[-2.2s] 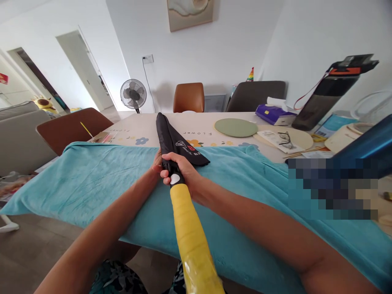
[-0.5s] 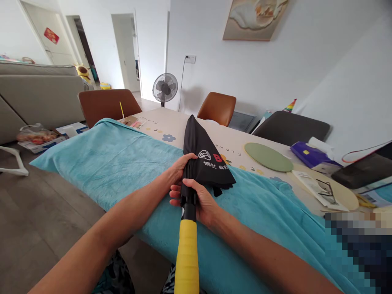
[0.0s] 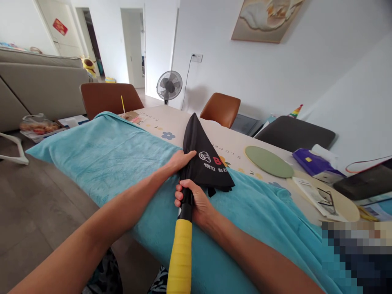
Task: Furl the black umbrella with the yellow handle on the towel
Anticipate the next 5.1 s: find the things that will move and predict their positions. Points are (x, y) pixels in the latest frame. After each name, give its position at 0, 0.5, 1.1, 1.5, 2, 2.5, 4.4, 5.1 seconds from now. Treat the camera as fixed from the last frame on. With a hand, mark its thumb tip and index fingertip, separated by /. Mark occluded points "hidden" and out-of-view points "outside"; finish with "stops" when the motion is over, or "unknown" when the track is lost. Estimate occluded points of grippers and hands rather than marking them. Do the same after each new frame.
black umbrella with yellow handle: (189, 180) (187, 186) (189, 180) (185, 177) (186, 179) (187, 178) (205, 168) (189, 174)
left hand: (196, 152)/(190, 158) (224, 168)/(231, 168) (224, 140)/(231, 139) (154, 139)/(155, 139) (152, 146)/(152, 145) (148, 144)/(144, 144) (189, 155)/(190, 157) (194, 156)/(186, 146)
right hand: (180, 182)/(181, 187) (179, 182)/(179, 184) (180, 180)/(178, 185) (179, 179)/(178, 185) (178, 182)/(178, 187) (180, 177)/(180, 187) (196, 167)/(198, 171) (182, 176)/(182, 182)

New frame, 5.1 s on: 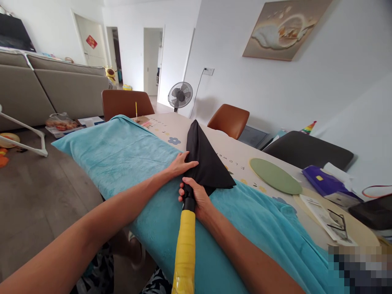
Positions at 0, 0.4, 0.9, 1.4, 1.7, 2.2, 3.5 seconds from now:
black umbrella with yellow handle: (190, 178) (189, 180) (189, 186) (191, 180) stops
left hand: (197, 161)/(190, 152) (198, 157)/(198, 150) (226, 175)/(236, 180) (212, 140)/(219, 138) (167, 137)/(170, 138) (158, 146)/(159, 146) (157, 148)/(160, 147)

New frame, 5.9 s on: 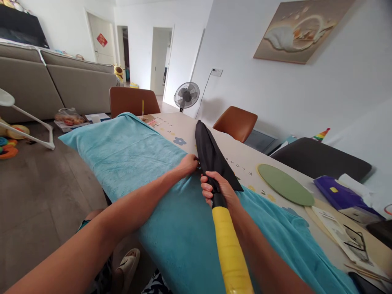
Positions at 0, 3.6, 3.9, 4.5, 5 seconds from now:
black umbrella with yellow handle: (211, 174) (198, 194) (198, 188) (199, 182) (200, 179)
right hand: (204, 172)/(204, 178) (194, 179)/(195, 183) (194, 182)/(194, 183) (194, 177)/(194, 183) (195, 178)/(194, 182)

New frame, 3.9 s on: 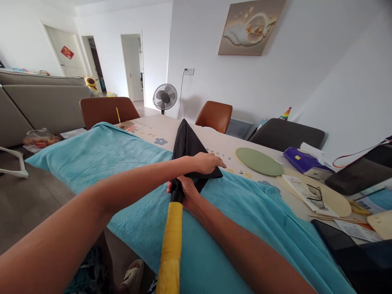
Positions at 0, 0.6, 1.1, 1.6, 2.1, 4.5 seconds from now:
black umbrella with yellow handle: (178, 180) (178, 173) (178, 171) (179, 172) (177, 172) (170, 177)
left hand: (213, 165)/(225, 170) (209, 139)/(214, 140) (151, 134)/(153, 133) (140, 149)/(141, 148) (137, 141)/(138, 140) (179, 154)/(183, 159)
right hand: (173, 174)/(173, 176) (172, 170)/(173, 176) (173, 170)/(173, 175) (172, 171)/(172, 177) (171, 172)/(172, 176) (157, 176)/(157, 179)

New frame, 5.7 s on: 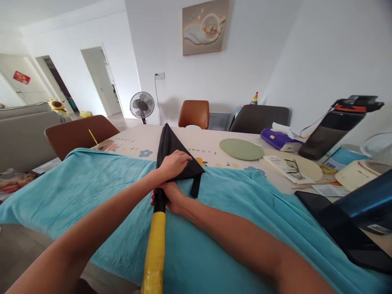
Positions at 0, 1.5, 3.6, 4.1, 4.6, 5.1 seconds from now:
black umbrella with yellow handle: (161, 185) (162, 178) (165, 175) (156, 186) (158, 186) (161, 180)
left hand: (185, 161)/(192, 161) (122, 164)/(126, 162) (163, 169)/(164, 172) (163, 159)/(169, 164) (163, 158)/(172, 167) (149, 154)/(152, 157)
right hand: (154, 186)/(155, 186) (155, 180)/(156, 185) (158, 174)/(160, 175) (146, 190)/(152, 190) (147, 191)/(152, 192) (153, 185)/(156, 187)

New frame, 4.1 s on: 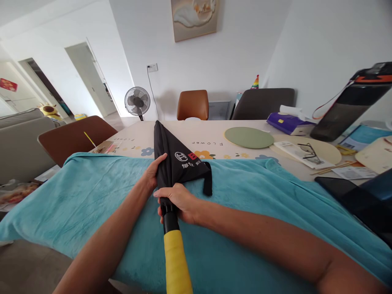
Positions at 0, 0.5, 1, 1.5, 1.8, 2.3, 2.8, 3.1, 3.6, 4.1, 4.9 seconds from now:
black umbrella with yellow handle: (165, 186) (167, 186) (169, 180) stops
left hand: (168, 156)/(175, 161) (169, 155)/(178, 164) (152, 153)/(155, 155) (202, 157)/(208, 156) (201, 151)/(204, 154) (134, 142)/(135, 140) (129, 171)/(129, 170) (129, 171)/(129, 170) (124, 173)/(127, 167) (151, 183)/(154, 181) (138, 178)/(143, 175)
right hand: (155, 193)/(161, 192) (156, 193)/(161, 194) (161, 186)/(165, 188) (162, 188)/(163, 186) (162, 187)/(163, 186) (160, 185)/(163, 187) (161, 183)/(165, 186) stops

